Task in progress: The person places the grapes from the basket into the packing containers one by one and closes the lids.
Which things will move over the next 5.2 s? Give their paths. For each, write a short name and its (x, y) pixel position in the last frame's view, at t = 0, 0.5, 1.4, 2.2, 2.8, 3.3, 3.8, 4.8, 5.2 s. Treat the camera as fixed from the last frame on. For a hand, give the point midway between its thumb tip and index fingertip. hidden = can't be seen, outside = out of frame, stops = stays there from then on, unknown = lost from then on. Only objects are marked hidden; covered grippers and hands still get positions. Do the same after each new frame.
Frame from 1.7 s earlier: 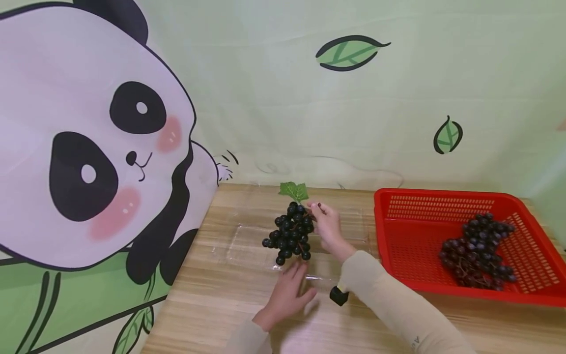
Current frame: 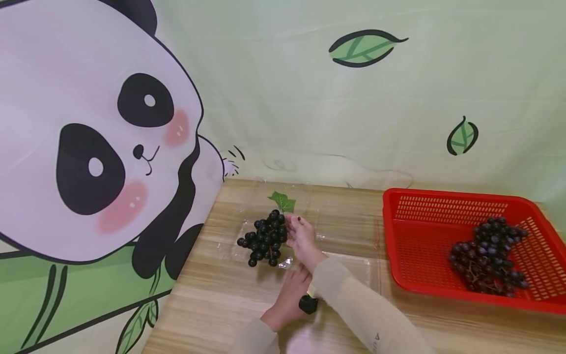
black grape bunch with green leaf: (266, 237) (272, 238) (266, 244) (271, 247) stops
right hand: (286, 212) (287, 217) (277, 222) (288, 219) (300, 217) (329, 210) (362, 206) (434, 231) (446, 240)

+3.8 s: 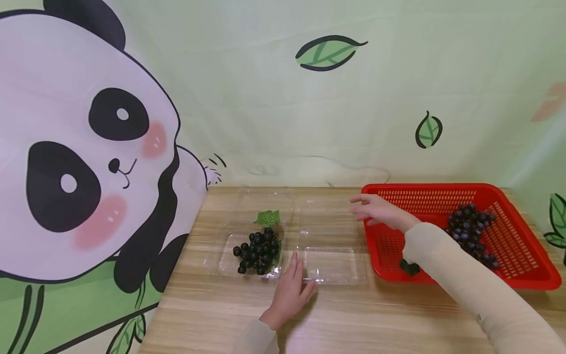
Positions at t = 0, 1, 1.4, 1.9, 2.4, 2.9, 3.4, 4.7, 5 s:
red grape bunch: (453, 256) (453, 256) (453, 256) (453, 255) (451, 253) (445, 248) (432, 245) (419, 248) (419, 246)
right hand: (341, 203) (410, 222) (422, 230) (429, 234) (424, 233) (415, 236) (406, 239) (397, 241) (397, 236)

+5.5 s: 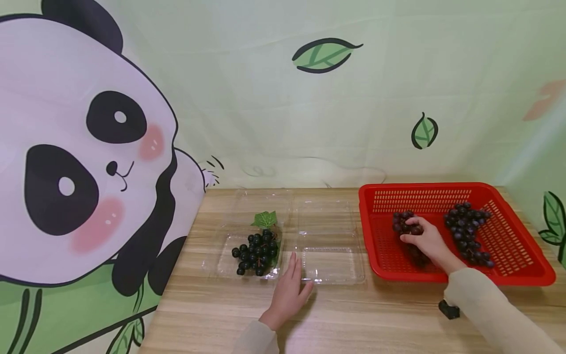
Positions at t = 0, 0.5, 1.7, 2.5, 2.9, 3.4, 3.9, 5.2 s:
red grape bunch: (410, 236) (404, 217) (354, 205) (332, 230) (330, 242) (328, 249) (325, 250) (322, 256)
right hand: (391, 225) (386, 208) (340, 199) (319, 226) (318, 237) (316, 245) (312, 243) (303, 252)

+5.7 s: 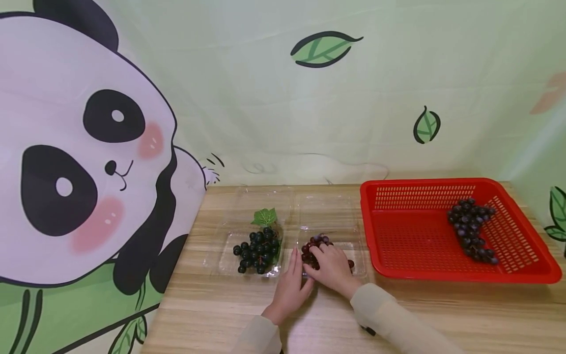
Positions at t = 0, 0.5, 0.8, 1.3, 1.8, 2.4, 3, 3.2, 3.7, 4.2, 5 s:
clear plastic clamshell container: (329, 255) (329, 255) (329, 255) (329, 255) (327, 251) (326, 249) (322, 246) stops
left hand: (301, 256) (302, 256) (304, 256) (301, 229) (297, 215) (296, 212) (292, 210) (291, 208) unknown
right hand: (302, 251) (310, 238) (321, 224) (329, 212) (334, 210) (337, 209) (334, 204) (334, 203) (336, 199) (336, 195) (343, 199)

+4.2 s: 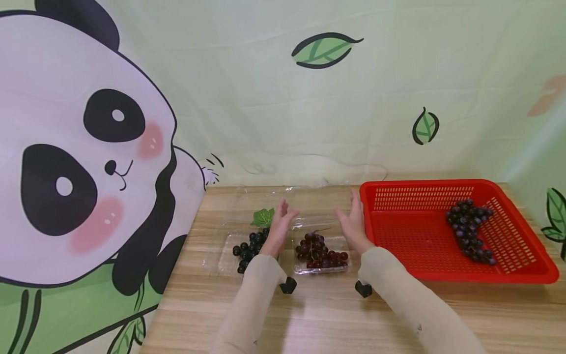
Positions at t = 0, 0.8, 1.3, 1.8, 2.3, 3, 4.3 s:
left hand: (287, 201) (286, 212) (287, 225) (290, 236) (295, 244) (289, 248) (289, 248)
right hand: (336, 196) (343, 200) (339, 219) (338, 236) (336, 250) (343, 252) (347, 250)

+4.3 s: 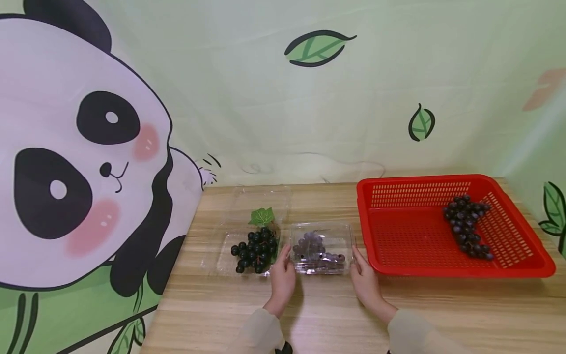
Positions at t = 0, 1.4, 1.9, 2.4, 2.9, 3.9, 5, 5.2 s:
red grape bunch: (316, 253) (316, 253) (316, 253) (316, 253) (316, 253) (314, 253) (313, 235) (314, 230)
clear plastic clamshell container: (319, 249) (319, 248) (319, 249) (317, 249) (317, 249) (316, 248) (318, 233) (318, 228)
left hand: (287, 247) (285, 251) (285, 250) (286, 251) (285, 251) (292, 256) (297, 238) (298, 234)
right hand: (345, 248) (343, 248) (346, 251) (342, 255) (342, 255) (336, 253) (328, 231) (328, 226)

